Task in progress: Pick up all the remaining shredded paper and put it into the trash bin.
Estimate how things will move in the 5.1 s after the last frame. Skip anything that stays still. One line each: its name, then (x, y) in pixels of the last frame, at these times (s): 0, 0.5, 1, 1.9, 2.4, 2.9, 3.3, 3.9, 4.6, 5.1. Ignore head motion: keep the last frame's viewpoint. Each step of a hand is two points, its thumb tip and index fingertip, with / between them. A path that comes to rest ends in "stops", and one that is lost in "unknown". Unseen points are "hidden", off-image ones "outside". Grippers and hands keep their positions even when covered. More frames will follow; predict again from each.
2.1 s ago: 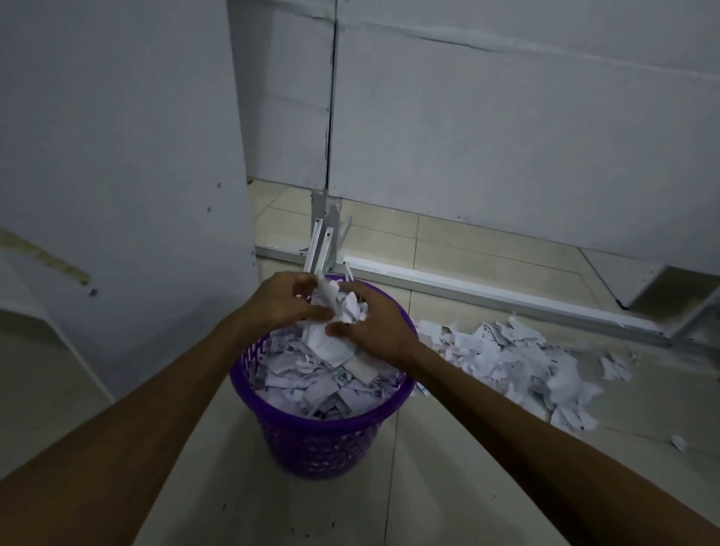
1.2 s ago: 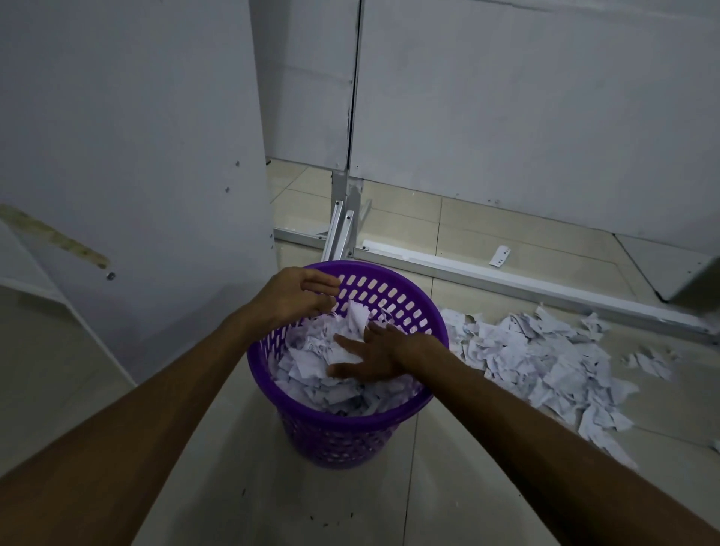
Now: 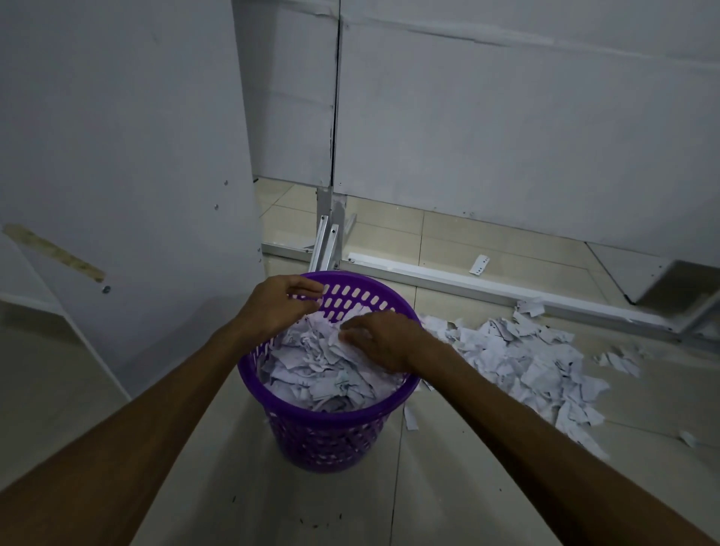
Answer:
large handful of torn white paper: hidden hidden (473, 342) (468, 352) (475, 352) (475, 360) (478, 353) (504, 316) (394, 244) (324, 308)
left hand: (318, 302)/(321, 286) (369, 262)/(371, 246) (468, 261)/(467, 246) (448, 352)/(422, 333) (465, 355)/(440, 336) (469, 366)/(455, 345) (475, 361)/(465, 340) (498, 330)/(479, 309) (388, 258)/(376, 233) (319, 321)/(311, 300)
right hand: (345, 332)/(345, 330) (386, 274)/(385, 271) (474, 276)/(474, 279) (485, 364)/(498, 344) (494, 361)/(504, 346) (480, 367)/(490, 348) (486, 357)/(490, 354) (510, 324)/(509, 322) (399, 242)/(400, 230) (325, 317)/(333, 296)

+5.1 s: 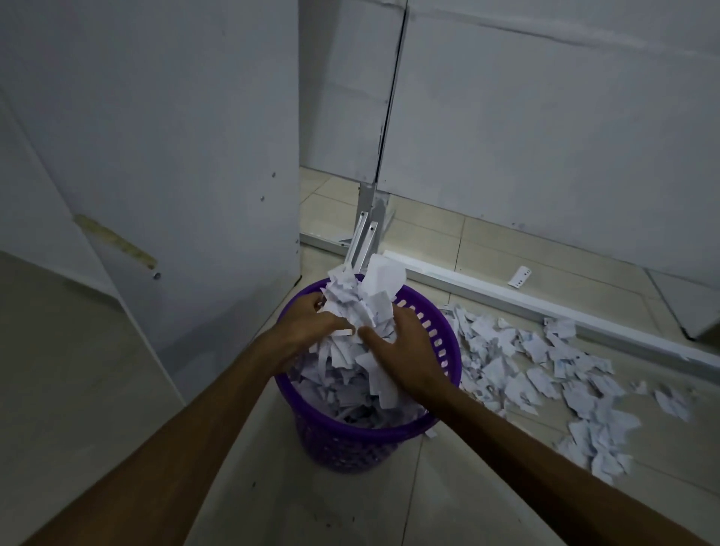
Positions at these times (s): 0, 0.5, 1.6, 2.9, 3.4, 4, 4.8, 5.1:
large handful of torn white paper: (360, 315) (357, 325) (357, 331) (349, 339) (348, 354) (351, 348) stops
left hand: (354, 328)/(348, 305) (341, 303)/(350, 297) (342, 320)/(345, 289) (337, 316)/(343, 299) (335, 359)/(347, 324) (391, 267)/(406, 249) (588, 380)/(579, 361) (614, 408)/(607, 390)
right hand: (361, 325)/(370, 303) (364, 301)/(384, 268) (361, 315)/(365, 323) (340, 355)/(355, 303) (335, 376)/(346, 330) (412, 294)/(408, 279) (641, 407)/(639, 396) (687, 470)/outside

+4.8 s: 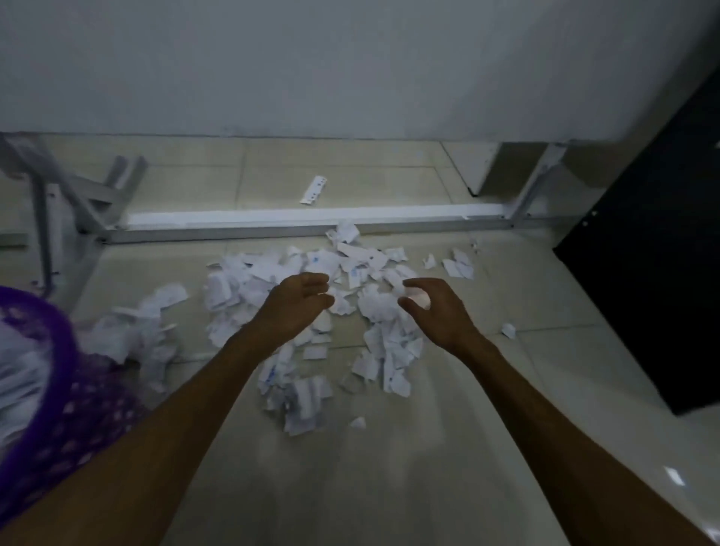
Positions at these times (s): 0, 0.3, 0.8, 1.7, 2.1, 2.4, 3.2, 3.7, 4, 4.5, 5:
handful of torn white paper: (371, 276) (371, 276) (371, 276) (385, 276) (382, 292) (377, 302) (356, 236) (178, 168) (3, 250) outside outside
left hand: (333, 298)/(330, 277) (387, 306)/(383, 288) (383, 274)/(383, 261) (377, 260)/(365, 244) (385, 272)/(393, 268) (382, 280)/(382, 272) (345, 238)/(337, 213) (93, 172)/(83, 125) outside outside outside
right hand: (401, 298)/(405, 284) (468, 328)/(498, 318) (462, 246)/(479, 234) (403, 277)/(412, 248) (373, 283)/(383, 252) (371, 286)/(378, 274) (349, 209)/(361, 199) (96, 112)/(133, 111) outside outside outside

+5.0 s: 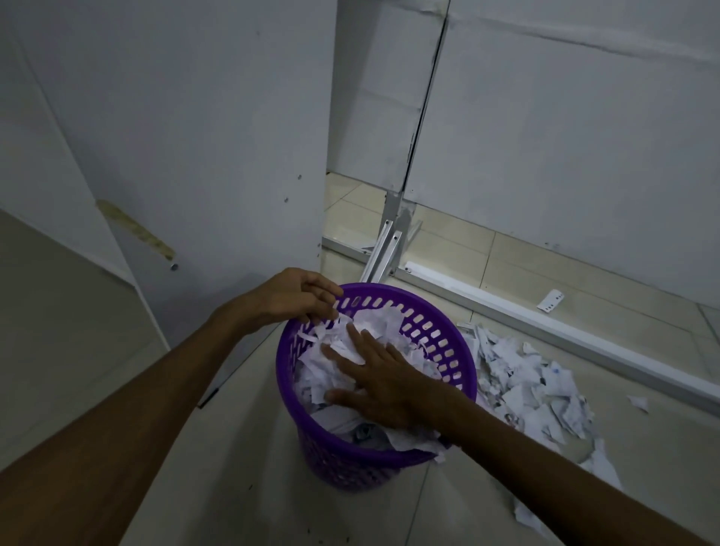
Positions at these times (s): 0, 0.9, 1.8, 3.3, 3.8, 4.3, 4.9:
handful of torn white paper: (602, 505) (602, 505) (602, 505) (526, 483) (565, 475) (566, 357) (396, 329)
left hand: (332, 310)/(339, 298) (332, 295)/(335, 287) (614, 362)/(603, 335) (520, 490)/(529, 453) (563, 471)/(550, 434) (576, 369)/(563, 335) (401, 309)/(390, 286)
right hand: (329, 395)/(324, 340) (335, 382)/(323, 352) (580, 400)/(573, 388) (544, 474)/(543, 458) (569, 453)/(562, 458) (583, 344)/(551, 337) (376, 339)/(394, 311)

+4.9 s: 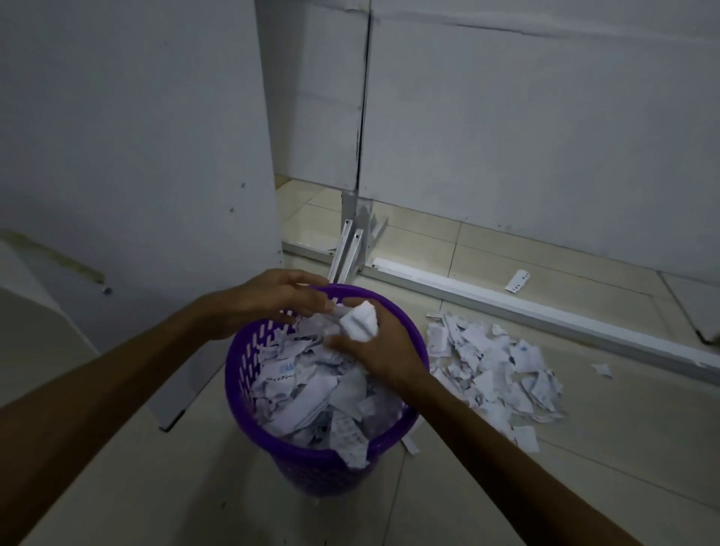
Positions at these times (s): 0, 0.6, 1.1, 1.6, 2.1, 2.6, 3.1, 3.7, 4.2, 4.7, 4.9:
handful of torn white paper: (351, 326) (331, 358) (333, 344) stops
handful of torn white paper: (495, 400) (495, 400) (495, 400) (495, 400) (495, 400) (480, 405) (480, 409) (475, 411) (473, 408) (506, 391) (512, 362)
left hand: (335, 307)/(334, 285) (313, 317)/(316, 302) (309, 301)/(315, 291) (515, 291)/(503, 270) (469, 405)/(438, 387) (472, 413)/(456, 389) (458, 393)/(452, 366) (468, 397)/(474, 386) (459, 404)/(458, 383) (494, 391)/(488, 367) (509, 371)/(497, 342)
right hand: (322, 339)/(342, 309) (341, 437)/(325, 329) (335, 387)/(319, 327) (504, 350)/(501, 334) (496, 490)/(549, 452) (476, 427)/(499, 391) (515, 376)/(530, 354) (457, 425)/(473, 382) (480, 402)/(472, 399) (514, 374)/(508, 393) (521, 349)/(512, 361)

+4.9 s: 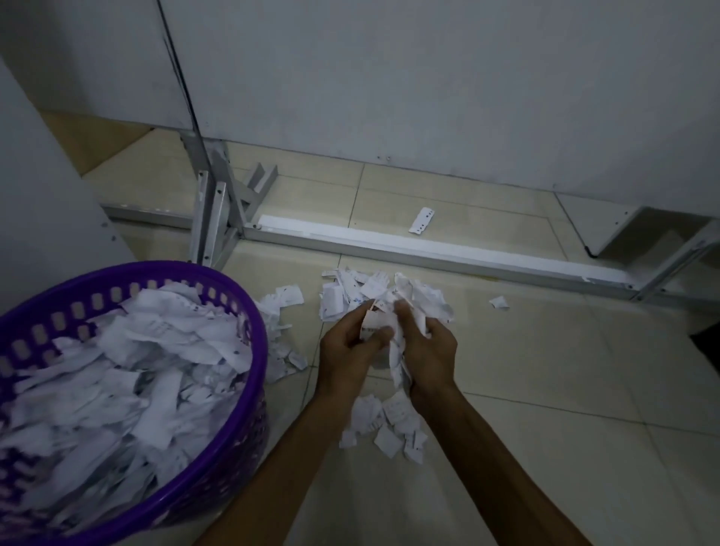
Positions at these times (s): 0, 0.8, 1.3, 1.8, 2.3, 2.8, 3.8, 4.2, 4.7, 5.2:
handful of torn white paper: (391, 321) (143, 290) (80, 366) (136, 364) (158, 354) stops
small handful of torn white paper: (386, 424) (386, 424) (386, 424) (386, 424) (386, 424) (386, 424) (359, 397) (365, 388) (345, 382) (333, 381)
left hand: (387, 333)/(374, 300) (144, 302)/(122, 255) (38, 315)/(55, 282) (42, 310)/(58, 282) (25, 251)/(70, 240) (343, 232)/(377, 239) (313, 355)/(272, 338) (347, 373)/(335, 349) (331, 346)/(329, 334) (321, 361)/(317, 348)
right hand: (399, 304)/(392, 319) (146, 260)/(166, 266) (56, 302)/(115, 260) (117, 406)/(120, 362) (126, 274)/(120, 271) (389, 304)/(383, 289) (339, 413)/(376, 343) (375, 375)/(402, 340) (330, 392)/(357, 344) (323, 386)/(332, 355)

